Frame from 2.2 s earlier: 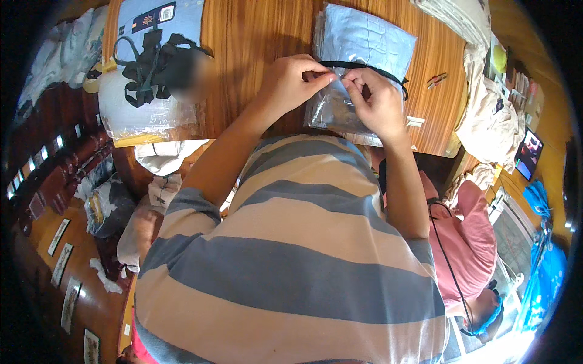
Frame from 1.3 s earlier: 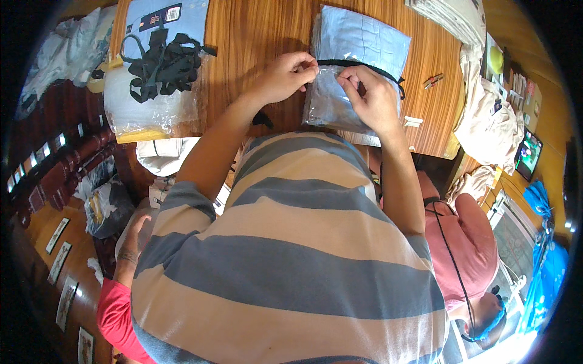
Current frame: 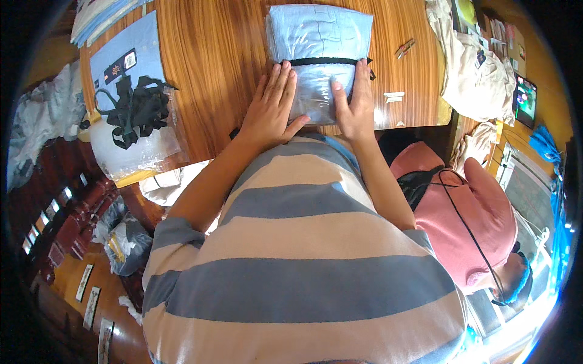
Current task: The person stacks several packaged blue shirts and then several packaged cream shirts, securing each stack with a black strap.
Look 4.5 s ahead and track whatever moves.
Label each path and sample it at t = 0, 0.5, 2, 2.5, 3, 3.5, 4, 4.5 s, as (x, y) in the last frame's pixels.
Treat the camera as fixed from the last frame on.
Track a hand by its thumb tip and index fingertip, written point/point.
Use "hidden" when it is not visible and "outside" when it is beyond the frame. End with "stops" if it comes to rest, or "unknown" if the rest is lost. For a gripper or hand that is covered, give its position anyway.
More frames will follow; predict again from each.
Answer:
strapped bundle of packaged blue shirts: (321, 65) (321, 63) (320, 58) (319, 60) (307, 63) (304, 62) stops
left hand: (307, 116)/(291, 72) (291, 93)/(280, 57) (342, 99)/(352, 65) (317, 88)/(303, 44) (304, 69)/(296, 32) (296, 74)/(281, 35) (293, 78)/(278, 43) (290, 72)/(276, 36)
right hand: (334, 82)/(363, 64) (368, 78)/(369, 70) (360, 73)/(364, 76) (332, 76)/(358, 54) (328, 77)/(341, 50) (307, 65)/(321, 32) unknown

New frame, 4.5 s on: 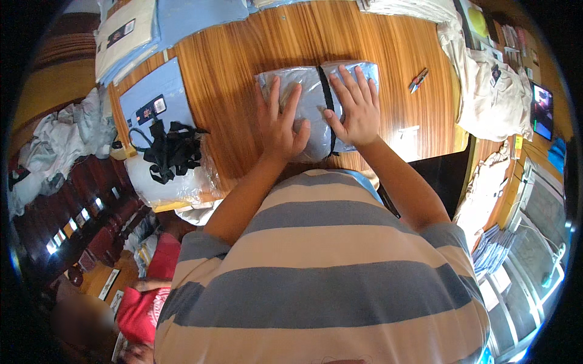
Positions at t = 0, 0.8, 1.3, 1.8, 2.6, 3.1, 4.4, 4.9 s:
strapped bundle of packaged blue shirts: (318, 109) (320, 111) (320, 111) (321, 110) (321, 110) (317, 108) (319, 134) (314, 135)
left hand: (308, 120)/(292, 86) (288, 90)/(264, 70) (305, 103)/(302, 73) (306, 106)/(302, 76) (305, 135)/(299, 95) (286, 93)/(279, 87) (271, 116)/(254, 95) (296, 131)/(281, 101)
right hand: (324, 109)/(333, 76) (377, 83)/(381, 77) (339, 104)/(350, 77) (339, 105)/(350, 78) (345, 109)/(361, 85) (376, 83)/(362, 89) (360, 115)/(377, 97) (330, 117)/(340, 89)

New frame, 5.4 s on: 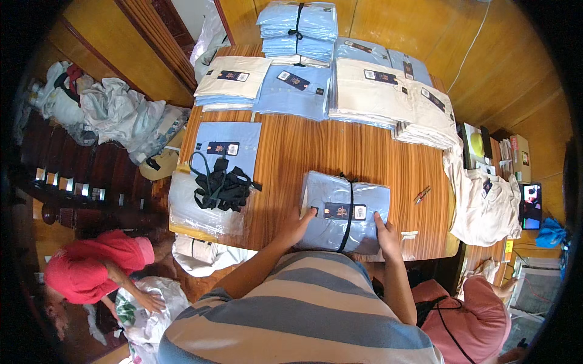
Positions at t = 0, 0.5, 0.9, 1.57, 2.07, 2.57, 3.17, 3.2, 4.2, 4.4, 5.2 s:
strapped bundle of packaged blue shirts: (344, 214) (328, 197) (317, 43) (300, 8) (297, 8) (297, 9) (298, 11) (298, 11) (298, 11) (298, 11) hidden
packaged cream shirt: (369, 88) (369, 88) (369, 88) (369, 88) (369, 88) (369, 88) (369, 88) (369, 88) (376, 88) (366, 116) (323, 204)
left hand: (313, 211)/(307, 212) (297, 192)/(289, 177) (271, 35)/(252, 17) outside (310, 27)/(329, 15) (302, 17)/(326, 7) (314, 30)/(334, 12) (316, 34)/(334, 14) (314, 218)/(316, 210) (292, 191)/(307, 192) (300, 219)/(284, 200)
right hand: (376, 214)/(375, 215) (366, 206)/(361, 204) (366, 42)/(375, 31) outside/(346, 3) (341, 97)/(347, 80) (340, 185)/(342, 170) (343, 184)/(343, 170) (343, 184)/(343, 169) (384, 106)/(375, 115) (373, 134)/(365, 141) (386, 119)/(381, 109)

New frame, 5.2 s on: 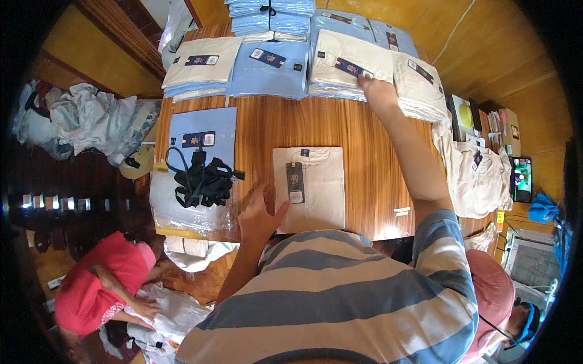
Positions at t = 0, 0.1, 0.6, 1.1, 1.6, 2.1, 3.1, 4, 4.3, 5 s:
packaged cream shirt: (353, 60) (346, 71) (301, 180) (313, 193) (318, 208) stops
packaged blue shirt: hidden (352, 44) (343, 61) (280, 148) (298, 178) (280, 143) (277, 138) (306, 97) (324, 81) hidden
packaged blue shirt: hidden hidden hidden (339, 63) (345, 65) (297, 188) (297, 181) (315, 130) (341, 89) (343, 67)
small stack of packaged cream shirts: hidden hidden hidden hidden hidden (342, 66) (348, 60) (377, 195) (379, 194) (380, 191)
left hand: (286, 206)/(268, 188) (295, 201)/(277, 178) (285, 191)/(278, 175) (274, 174)/(282, 167) (279, 187)/(278, 179) (271, 188)/(265, 174) (277, 186)/(263, 169) (281, 126)/(273, 116) (323, 88)/(303, 85) (333, 129)/(318, 117)
right hand: (368, 91)/(362, 81) (355, 107)/(352, 101) (354, 89)/(353, 66) (306, 156)/(305, 147) (355, 89)/(352, 83) (307, 132)/(305, 129) (350, 58)/(355, 63) (390, 209)/(390, 202) (388, 208)/(387, 202) (388, 207)/(385, 202)

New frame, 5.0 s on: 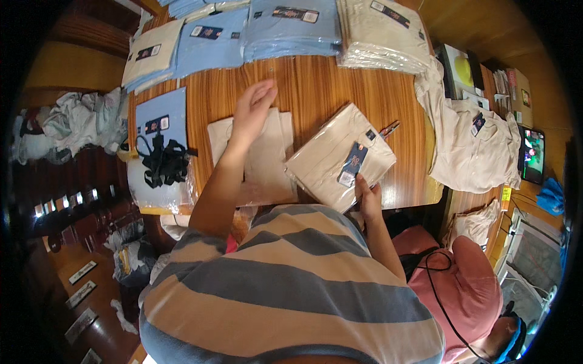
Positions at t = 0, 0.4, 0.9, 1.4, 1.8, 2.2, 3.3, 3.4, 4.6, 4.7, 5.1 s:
packaged cream shirt: (253, 159) (256, 157) (250, 139) (243, 122) (237, 107) (238, 106) (231, 112) (230, 112) hidden hidden hidden
packaged blue shirt: (293, 22) (293, 22) (293, 22) (293, 22) (293, 22) (293, 22) (296, 14) (298, 17) (328, 137) stops
small stack of packaged cream shirts: (342, 158) (346, 153) (262, 163) (267, 154) (244, 160) (248, 157) (244, 160) (244, 160) (252, 163) stops
left hand: (276, 93)/(265, 81) (236, 173)/(225, 161) (232, 165)/(232, 154) (235, 165)/(233, 159) (219, 156)/(208, 146) (220, 153)/(207, 141) (216, 161)/(208, 149) (216, 161)/(208, 149) outside outside outside
right hand: (360, 176)/(359, 170) (365, 166)/(368, 156) (290, 163)/(304, 156) (288, 148)/(302, 149) (271, 156)/(285, 147) (371, 139)/(394, 131) (314, 17)/(330, 19) (322, 25)/(339, 24) (353, 158)/(354, 156) stops

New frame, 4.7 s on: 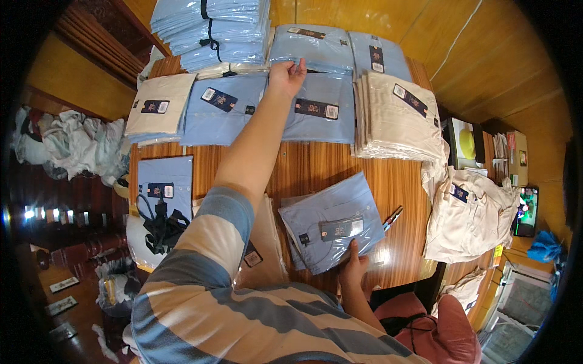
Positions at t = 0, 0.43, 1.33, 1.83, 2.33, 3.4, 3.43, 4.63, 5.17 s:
packaged blue shirt: (332, 223) (332, 225) (331, 225) (331, 225) (351, 225) (307, 113) (307, 113) (307, 113) hidden
small stack of packaged cream shirts: (257, 244) (257, 244) (257, 244) (257, 244) (257, 244) (257, 244) (257, 244) (257, 244) (233, 230)
packaged cream shirt: hidden hidden hidden (314, 62) (240, 158) (167, 293) (169, 293) (325, 233) (325, 234)
small thread snips: (393, 217) (393, 217) (393, 217) (393, 217) (393, 217) (393, 217) (393, 217) (393, 207) (399, 201)
left hand: (290, 62)/(292, 59) (304, 56)/(301, 54) (299, 51)/(298, 57) (301, 53)/(298, 60) (219, 155)/(214, 140) (129, 319)/(116, 295) (128, 314)/(116, 289) (323, 270)/(330, 244) (212, 259)/(202, 254)
right hand: (354, 243)/(354, 239) (355, 244)/(353, 242) (354, 244)/(352, 247) (352, 245)/(351, 244) (385, 238)/(388, 227) (284, 188)/(281, 169) (274, 220)/(271, 190) (394, 209)/(396, 200) (368, 223)/(372, 222)

